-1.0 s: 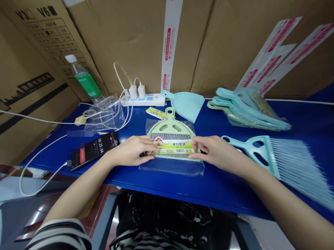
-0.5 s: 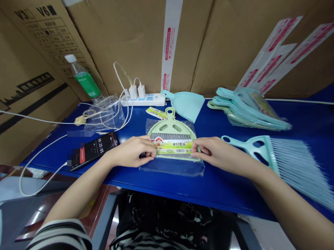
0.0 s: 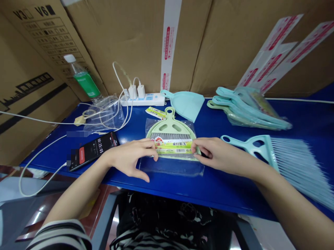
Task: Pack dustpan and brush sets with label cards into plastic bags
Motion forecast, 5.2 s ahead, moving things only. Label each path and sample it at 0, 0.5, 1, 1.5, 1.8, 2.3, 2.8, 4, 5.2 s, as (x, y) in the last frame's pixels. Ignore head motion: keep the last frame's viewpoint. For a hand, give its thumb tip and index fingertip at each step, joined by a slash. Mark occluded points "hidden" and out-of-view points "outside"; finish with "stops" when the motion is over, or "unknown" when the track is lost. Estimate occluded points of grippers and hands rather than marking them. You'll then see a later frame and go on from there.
left hand: (150, 178)/(156, 164) (149, 158)/(150, 162) (154, 150)/(150, 156) (156, 150)/(151, 155) (156, 147)/(155, 150) (154, 145)/(154, 148) (151, 142)/(157, 145) (154, 145)/(163, 146) (148, 143)/(146, 145)
right hand: (194, 153)/(194, 157) (198, 157)/(194, 158) (187, 169)/(195, 166) (190, 151)/(195, 159) (190, 149)/(194, 152) (190, 149)/(191, 145) (196, 150)/(191, 145) (180, 149)/(178, 153) (191, 144)/(200, 151)

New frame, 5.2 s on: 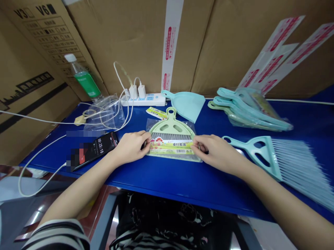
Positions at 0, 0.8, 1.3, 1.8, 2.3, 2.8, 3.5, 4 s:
left hand: (148, 143)/(147, 146) (146, 144)/(147, 142) (147, 139)/(149, 139) (155, 147)/(166, 148) (146, 142)/(151, 149) (147, 146)/(147, 146) (154, 148)/(147, 149) (160, 163)/(160, 163)
right hand: (192, 145)/(201, 152) (197, 147)/(200, 146) (193, 140)/(194, 141) (180, 152)/(175, 151) (190, 148)/(202, 157) (197, 149)/(197, 145) (195, 128)/(197, 115) (182, 141)/(176, 129)

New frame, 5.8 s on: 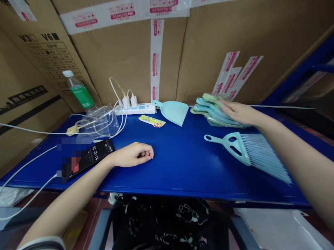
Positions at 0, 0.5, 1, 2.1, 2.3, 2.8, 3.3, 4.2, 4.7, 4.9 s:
bagged green dustpan and brush set: (224, 106) (218, 102) (216, 102) (218, 104) (219, 104) (221, 106) stops
light blue dustpan: (174, 111) (174, 111) (174, 111) (174, 111) (174, 111) (174, 111) (176, 116) (174, 149) stops
light blue hand brush: (244, 148) (244, 148) (244, 148) (244, 148) (244, 148) (244, 148) (242, 151) (175, 144) (172, 146) (172, 148)
left hand: (151, 157)/(151, 162) (151, 158)/(151, 163) (150, 158)/(151, 162) (150, 158)/(151, 162) (152, 157)/(151, 161) (166, 127)/(173, 124) (170, 128)/(170, 131) (144, 126)/(145, 130) (145, 131)/(145, 136) (145, 132)/(148, 136)
right hand: (215, 106)/(214, 101) (204, 110)/(210, 100) (204, 110)/(207, 99) (203, 107)/(205, 95) (204, 108)/(207, 96) (210, 139)/(205, 135) (207, 139)/(204, 139) (155, 137)/(153, 135) (155, 141)/(151, 132) (166, 149)/(156, 136)

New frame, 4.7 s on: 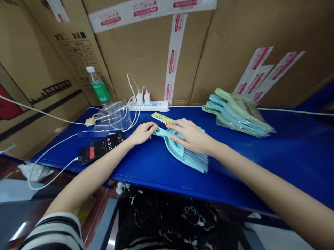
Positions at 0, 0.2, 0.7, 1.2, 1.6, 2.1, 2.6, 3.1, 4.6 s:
light blue dustpan: (184, 147) (185, 147) (186, 148) (186, 148) (186, 148) (183, 148) (176, 148) (174, 148) (172, 148)
light blue hand brush: (183, 144) (183, 146) (184, 146) (183, 147) (183, 147) (181, 147) (173, 146) (170, 146) (169, 146)
left hand: (157, 127)/(156, 132) (157, 128)/(160, 132) (163, 132)/(166, 137) (165, 136)/(166, 137) (166, 138)/(166, 138) (164, 140)/(163, 138) (157, 140)/(155, 139) (153, 140)/(153, 140) (150, 140)/(151, 140)
right hand: (167, 137)/(163, 129) (177, 147)/(167, 133) (173, 152)/(164, 136) (174, 152)/(163, 137) (174, 152)/(163, 137) (175, 154)/(165, 134) (182, 155)/(172, 135) (182, 148)/(174, 144) (188, 128)/(184, 128)

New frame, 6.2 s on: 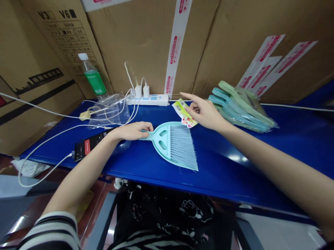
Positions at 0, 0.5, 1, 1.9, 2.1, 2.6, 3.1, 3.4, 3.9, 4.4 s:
light blue dustpan: (173, 144) (174, 144) (174, 143) (174, 143) (174, 143) (174, 143) (174, 143) (174, 143) (178, 144) (182, 149)
light blue hand brush: (170, 142) (170, 142) (171, 141) (171, 141) (171, 141) (171, 142) (171, 141) (171, 142) (174, 143) (178, 147)
yellow printed label card: (185, 113) (195, 130) (187, 141) (187, 145) (186, 146) (186, 142) (186, 142) (187, 142) (190, 143) (196, 147)
left hand: (149, 136)/(150, 137) (151, 136)/(151, 137) (151, 135)/(151, 137) (151, 136)/(151, 137) (152, 135)/(151, 137) (152, 135)/(152, 137) (152, 136)/(152, 137) (152, 135)/(152, 137) (152, 136)/(154, 138) (158, 138)/(162, 136)
right hand: (185, 108)/(178, 96) (194, 129)/(185, 131) (190, 146)/(182, 145) (181, 164)/(171, 133) (180, 165)/(170, 138) (179, 157)/(172, 131) (178, 161)/(169, 133) (178, 160)/(169, 132) (190, 126)/(181, 118) (190, 125)/(190, 130)

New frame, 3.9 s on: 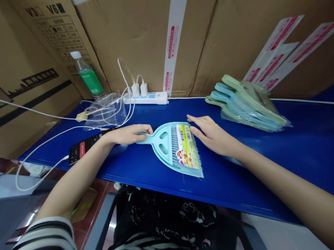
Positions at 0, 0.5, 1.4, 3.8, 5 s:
light blue dustpan: (175, 147) (180, 151) (183, 134) (222, 131) (193, 140)
light blue hand brush: (171, 145) (175, 149) (177, 133) (212, 131) (186, 139)
yellow printed label card: (186, 147) (193, 152) (193, 134) (239, 132) (207, 141)
clear plastic bag: (106, 110) (106, 110) (107, 111) (150, 129) (160, 142)
left hand: (148, 138)/(150, 140) (153, 140)/(158, 138) (117, 113)/(118, 111) (149, 132)/(153, 137) (142, 129)/(145, 131)
right hand: (189, 127)/(179, 117) (189, 125)/(189, 130) (189, 127)/(192, 109) (228, 121)/(230, 92) (202, 131)/(204, 109)

